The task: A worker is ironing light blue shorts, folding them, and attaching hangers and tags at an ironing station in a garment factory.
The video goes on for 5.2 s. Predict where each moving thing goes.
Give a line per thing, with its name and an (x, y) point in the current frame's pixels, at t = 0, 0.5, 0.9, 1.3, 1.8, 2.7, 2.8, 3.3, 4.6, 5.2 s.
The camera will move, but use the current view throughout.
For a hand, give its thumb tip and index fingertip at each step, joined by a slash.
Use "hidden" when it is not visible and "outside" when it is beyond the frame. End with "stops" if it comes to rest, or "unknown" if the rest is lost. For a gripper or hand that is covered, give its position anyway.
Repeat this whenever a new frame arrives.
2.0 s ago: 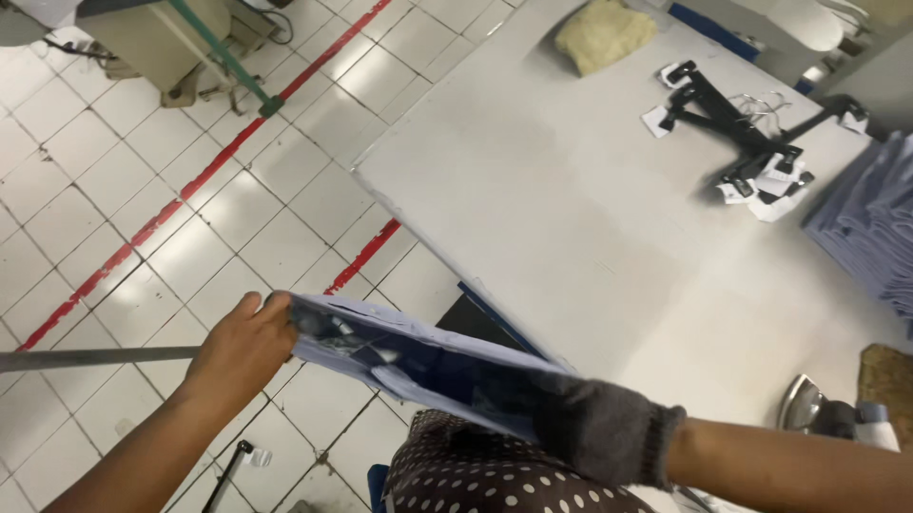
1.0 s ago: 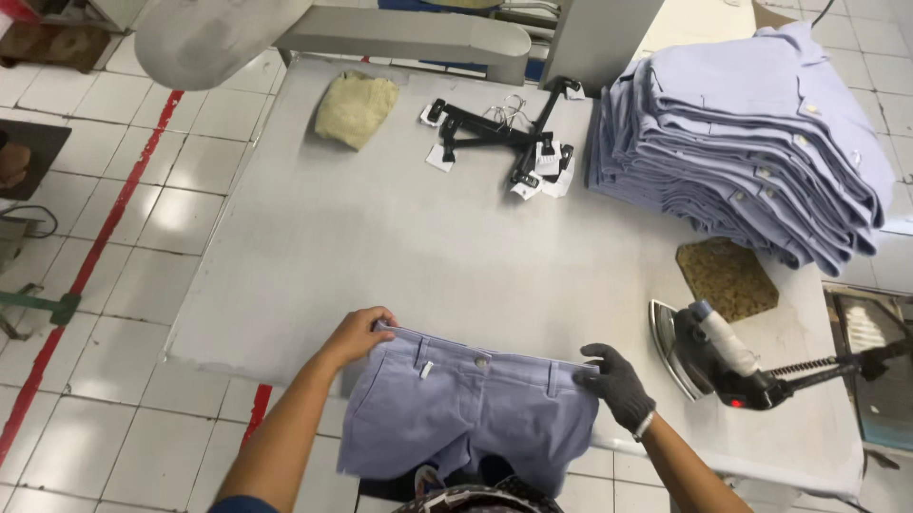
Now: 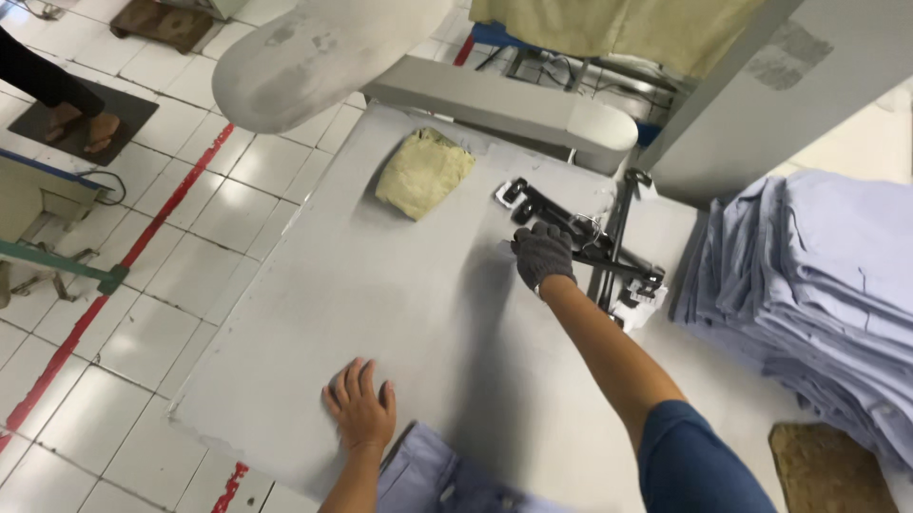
light blue shorts: (456, 487) outside outside outside outside outside outside outside outside outside
black clip hanger: (592, 261) (571, 441) (562, 430) (554, 432) (552, 437) (530, 448) (526, 450) (529, 458) (521, 501) outside
left hand: (390, 384)/(374, 363) (451, 457)/(450, 438) (443, 460)/(449, 447) (456, 433)/(457, 425) (464, 425)/(460, 416) (441, 450)/(437, 438) (440, 449)/(436, 440) (593, 492)/(598, 479) outside outside
right hand: (515, 253)/(522, 245) (498, 436)/(490, 427) (492, 424)/(481, 412) (487, 427)/(477, 418) (483, 441)/(479, 424) (463, 425)/(458, 414) (459, 436)/(455, 423) outside/(609, 496) outside outside

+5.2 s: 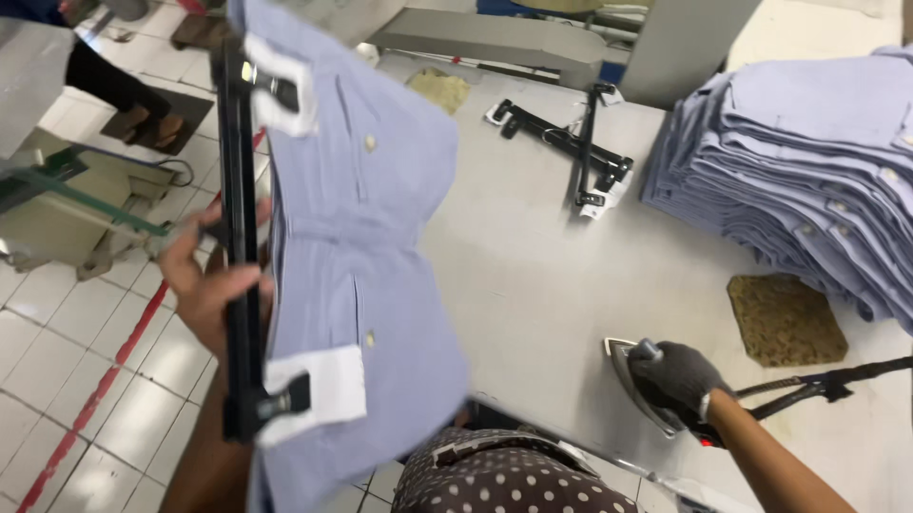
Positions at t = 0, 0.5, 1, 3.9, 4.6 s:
light blue shorts: (349, 249) (399, 376) (387, 353) hidden hidden
black clip hanger: (238, 235) (348, 248) (291, 269) hidden hidden
black steam iron: (656, 388) (498, 265) (526, 272) (529, 368) (771, 397)
left hand: (301, 273)/(285, 282) (304, 300)/(290, 277) (279, 348)/(287, 302) outside (726, 142)/(736, 133)
right hand: (638, 366)/(651, 379) (537, 325)/(543, 302) (565, 325)/(568, 306) (525, 364)/(539, 376) (772, 366)/(775, 381)

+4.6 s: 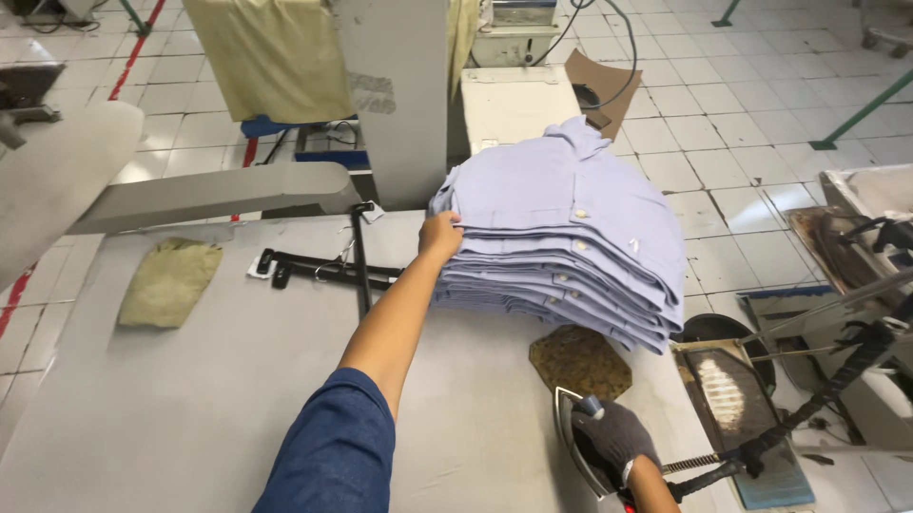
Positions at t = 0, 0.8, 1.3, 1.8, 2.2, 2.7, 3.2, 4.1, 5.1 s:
light blue shorts: (564, 192) (310, 402) (267, 432) (137, 298) (289, 424) (316, 440) (348, 415) (325, 421) (325, 437)
black clip hanger: (361, 259) (361, 259) (361, 259) (361, 259) (361, 259) (361, 259) (361, 259) (371, 270) (345, 298)
left hand: (463, 234)/(468, 223) (56, 349)/(73, 335) outside outside outside (372, 455)/(385, 445) (421, 382)/(421, 378) (347, 362)/(351, 355) (416, 423)/(422, 405)
right hand: (580, 421)/(591, 427) outside (404, 511)/(417, 477) (331, 323)/(340, 334) outside/(441, 477) outside outside (426, 380)/(430, 389) outside

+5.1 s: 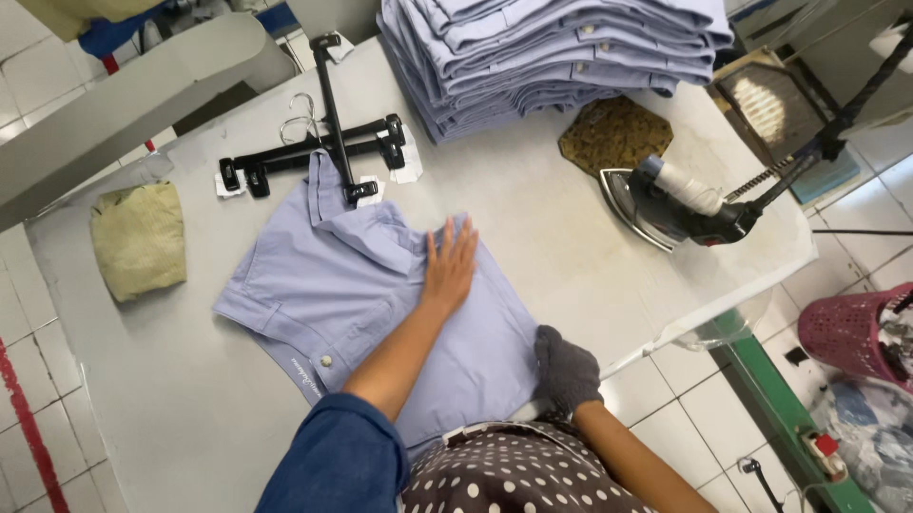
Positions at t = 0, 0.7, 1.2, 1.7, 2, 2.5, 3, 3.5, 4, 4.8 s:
black steam iron: (671, 207) (671, 207) (671, 207) (671, 207) (671, 207) (671, 207) (621, 233) (541, 357) (493, 400) (590, 318)
left hand: (471, 267)/(471, 247) (541, 414)/(551, 374) (470, 412)/(465, 388) (383, 463)/(359, 463) (389, 457)/(353, 429) (547, 427)/(542, 381) (570, 420)/(555, 378) (454, 439)/(451, 430) (356, 447)/(355, 463) (479, 312)/(474, 288)
right hand: (538, 351)/(542, 347) (626, 238)/(625, 221) (564, 336)/(559, 325) (541, 386)/(551, 385) (545, 389)/(569, 383) (572, 389)/(544, 345) (589, 240)/(594, 215) (538, 420)/(528, 399) (495, 460)/(488, 434) (578, 348)/(559, 318)

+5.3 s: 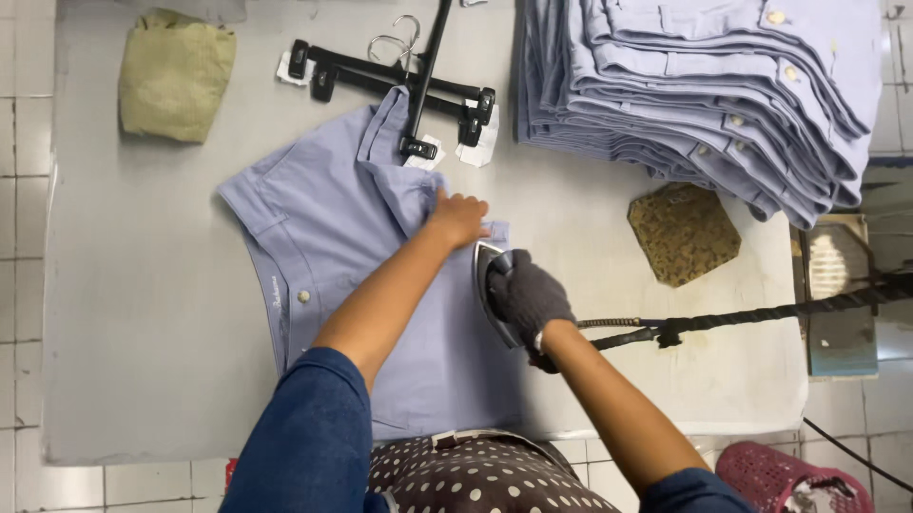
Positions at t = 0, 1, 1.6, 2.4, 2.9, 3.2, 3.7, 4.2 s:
black steam iron: (511, 299) (619, 345) (454, 353) (673, 321) stops
light blue shorts: (378, 271) (378, 271) (378, 271) (352, 355) (364, 381) (380, 381) (391, 479) (404, 487)
left hand: (497, 237)/(495, 227) (310, 340)/(280, 342) (295, 377)/(282, 385) outside (246, 385)/(242, 381) (278, 393)/(282, 390) outside outside
right hand: (488, 294)/(510, 282) (597, 335)/(619, 317) (422, 384)/(430, 355) (489, 321)/(501, 325) (412, 305)/(448, 333) (459, 330)/(468, 341) (526, 470)/(516, 491) (529, 512)/(528, 506)

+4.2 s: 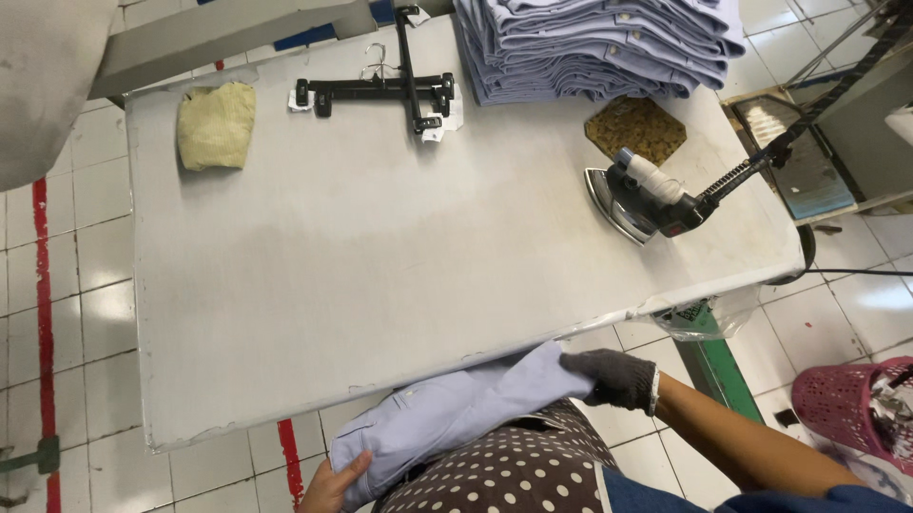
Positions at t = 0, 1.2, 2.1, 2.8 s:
light blue shorts: (456, 406) (429, 319) (451, 297) (434, 295)
left hand: (365, 454)/(373, 451) (346, 235)/(333, 263) (481, 208)/(475, 208) (506, 373)/(512, 331)
right hand: (568, 381)/(567, 380) (481, 209)/(487, 212) (550, 334)/(537, 337) (545, 306)/(550, 306)

